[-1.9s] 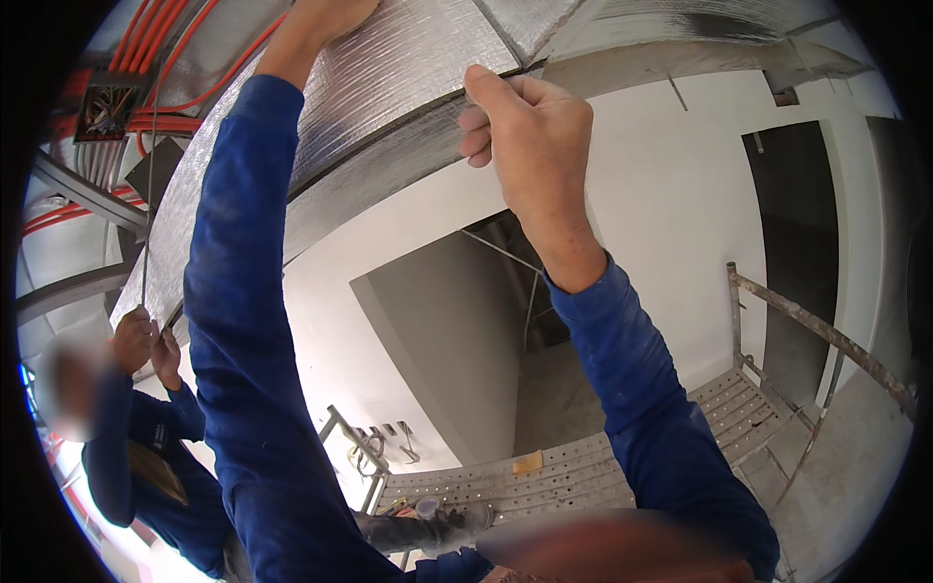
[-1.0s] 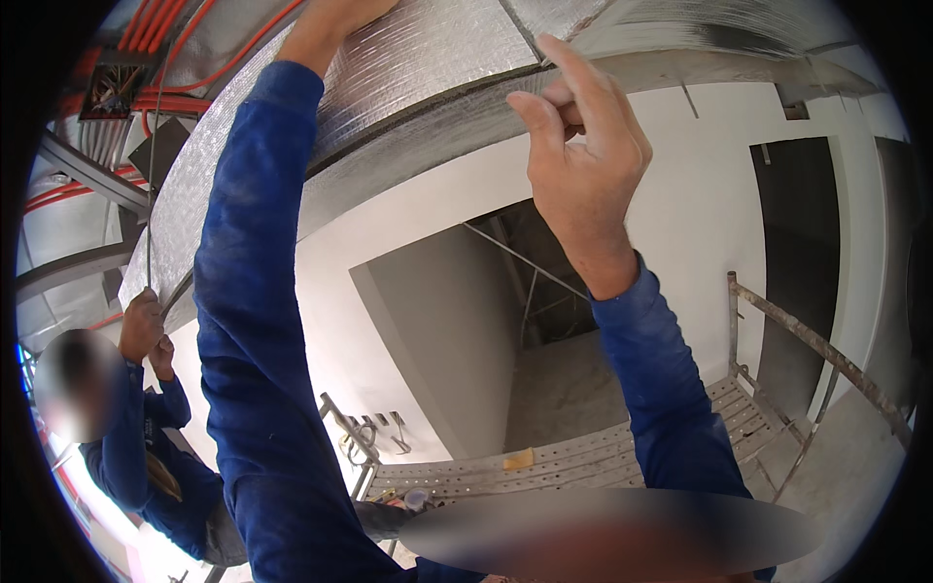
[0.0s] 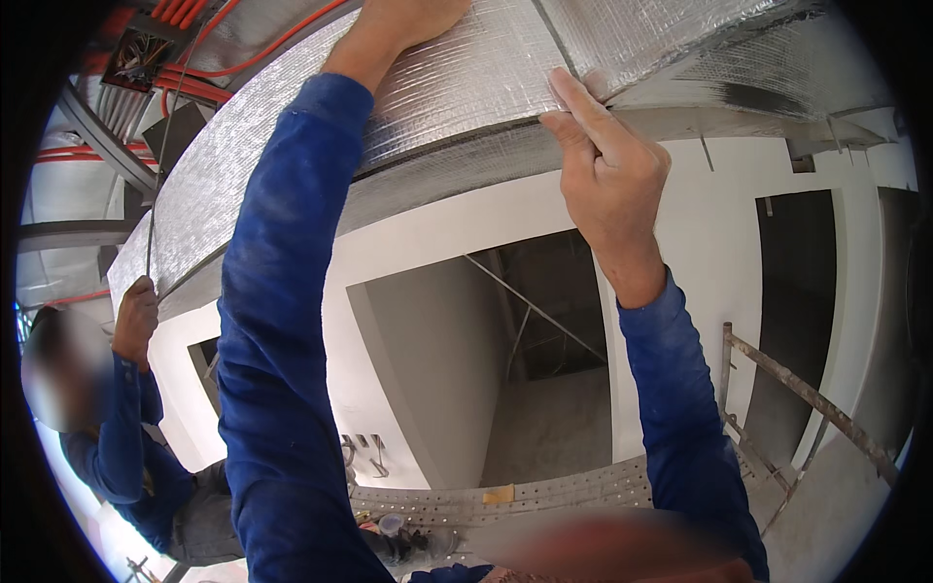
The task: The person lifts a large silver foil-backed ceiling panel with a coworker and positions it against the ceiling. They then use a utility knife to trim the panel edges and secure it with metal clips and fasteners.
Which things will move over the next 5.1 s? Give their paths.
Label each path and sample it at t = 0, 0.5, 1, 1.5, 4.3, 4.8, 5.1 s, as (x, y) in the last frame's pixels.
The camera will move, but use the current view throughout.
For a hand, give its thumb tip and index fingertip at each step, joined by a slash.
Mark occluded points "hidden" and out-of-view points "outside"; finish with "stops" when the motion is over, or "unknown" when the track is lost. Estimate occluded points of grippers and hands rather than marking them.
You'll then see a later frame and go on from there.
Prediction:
silver foil-covered duct panel: (386, 146) (405, 142) (410, 148) (322, 167) (248, 234) (245, 235) (253, 227)
left hand: outside outside (528, 9)/outside (519, 117)/(545, 53) (201, 258)/(176, 227) stops

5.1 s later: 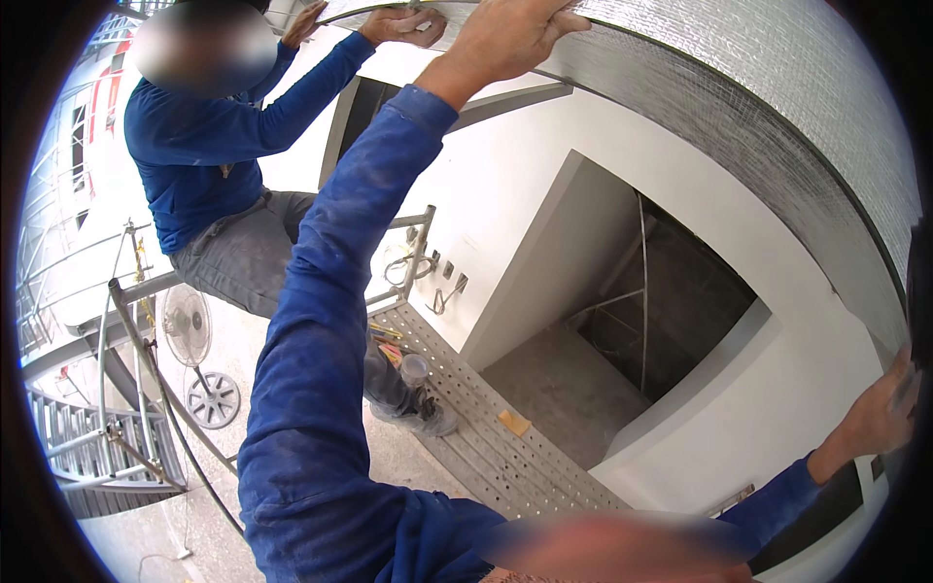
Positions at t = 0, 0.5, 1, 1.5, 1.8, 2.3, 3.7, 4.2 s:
silver foil-covered duct panel: (692, 76) (655, 54) (607, 36) (593, 32) (588, 33) (587, 27) (597, 11) (692, 48)
threaded metal hanger rod: (357, 12) (357, 12) (357, 12) (357, 12) (357, 12) (357, 12) outside outside
left hand: (576, 21)/outside (518, 10)/outside (500, 9)/outside (491, 12)/outside (493, 13)/outside (490, 13)/outside outside outside

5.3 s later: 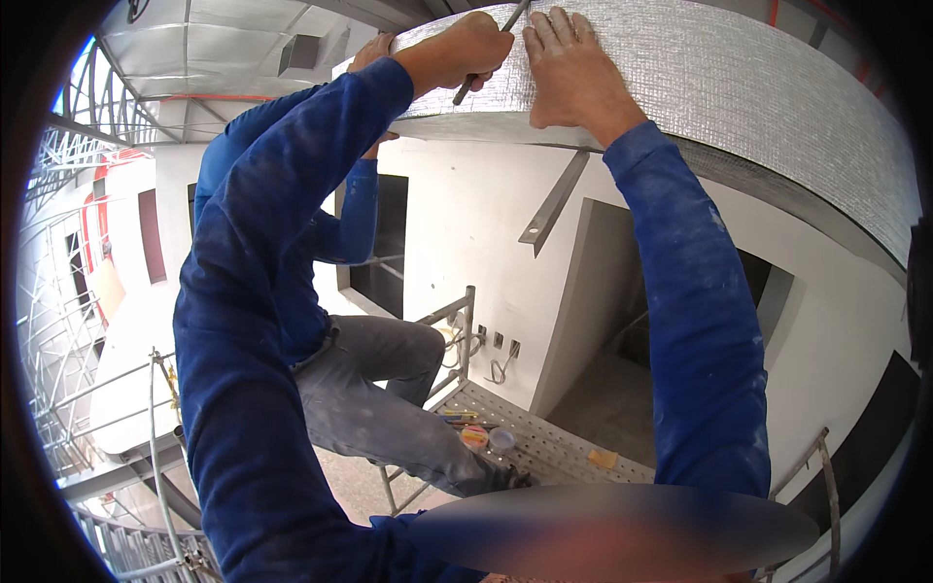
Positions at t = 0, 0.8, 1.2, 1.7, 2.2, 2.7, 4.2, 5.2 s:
silver foil-covered duct panel: (671, 95) (691, 112) (702, 128) (697, 136) (568, 121) (632, 125) (641, 128) (747, 141)
threaded metal hanger rod: (496, 41) (513, 61) (498, 112) stops
left hand: (510, 43)/(499, 60) (526, 53)/(517, 67) (475, 72)/(478, 78) (496, 107)/(488, 86) (514, 110)/(499, 79) (504, 114)/(492, 84) (452, 122)/(417, 98) (613, 132)/(603, 85)
right hand: (542, 88)/(539, 27) (557, 131)/(568, 45) (582, 142)/(586, 89) (583, 119)/(585, 93) (590, 124)/(591, 98) (673, 139)/(682, 111) (806, 163)/(815, 144) (662, 88)/(671, 36)

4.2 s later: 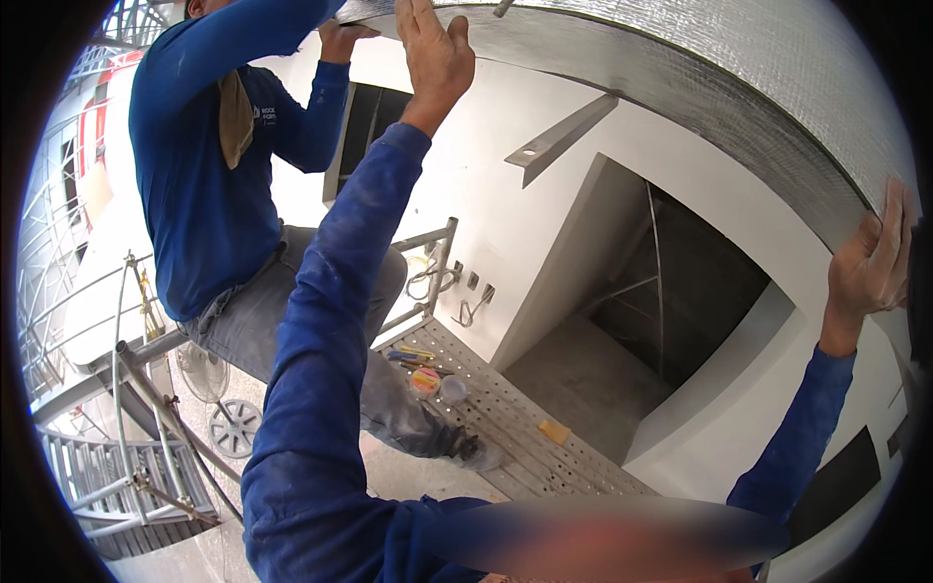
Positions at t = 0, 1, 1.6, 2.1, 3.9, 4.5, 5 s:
silver foil-covered duct panel: (700, 70) (830, 136) (854, 148) (804, 122) (879, 213) (816, 140) (853, 218)
left hand: (460, 21)/outside (671, 46)/outside outside outside unknown
right hand: (877, 197)/(892, 183) (743, 27)/outside unknown

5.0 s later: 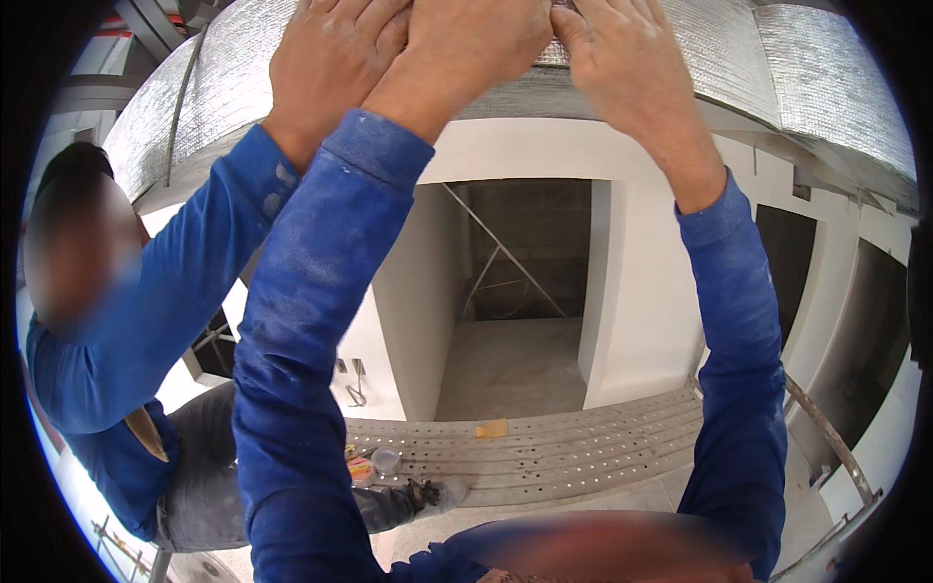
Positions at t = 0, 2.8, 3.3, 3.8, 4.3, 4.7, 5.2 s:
silver foil-covered duct panel: (510, 80) hidden hidden (400, 113) (380, 98) stops
gray metal angle bracket: (278, 208) (278, 208) (278, 208) (278, 208) (262, 219) (243, 192) (238, 181)
threaded metal hanger rod: (181, 105) hidden hidden hidden (161, 166) (165, 172) (173, 160)

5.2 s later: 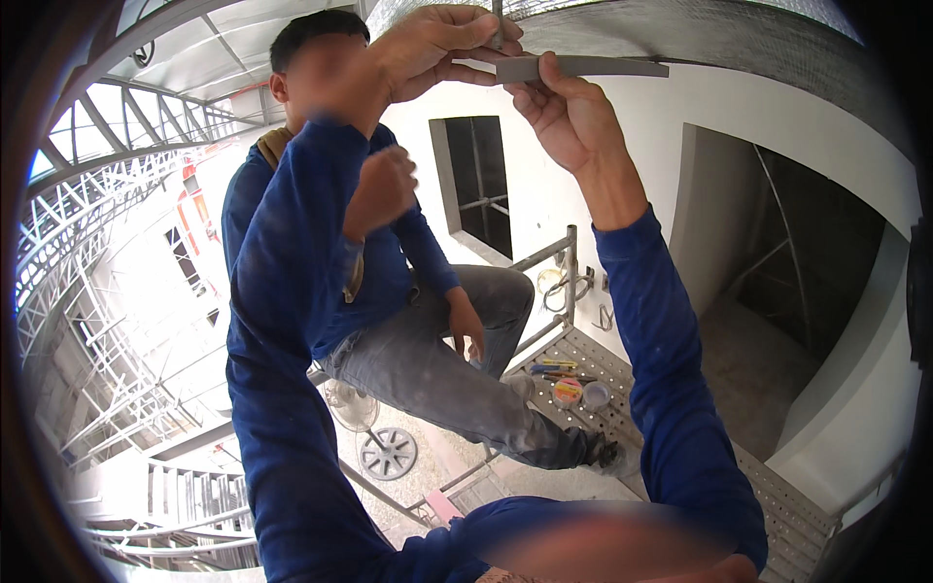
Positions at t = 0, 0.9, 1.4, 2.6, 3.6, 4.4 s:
gray metal angle bracket: (580, 67) (605, 52) (617, 24) (626, 10) outside (612, 8)
threaded metal hanger rod: (497, 20) (525, 46) (553, 36) (546, 27) outside outside
left hand: (495, 15)/(506, 34) (519, 16)/(523, 33) (531, 9)/(536, 26) (502, 23)/(517, 34) (539, 36)/(531, 48) (540, 41)/(546, 57)
right hand: (554, 56)/(526, 59) (564, 45)/(548, 46) (591, 39)/(567, 38) (595, 22)/(561, 29) (584, 15)/(579, 23) (594, 15)/(560, 32)

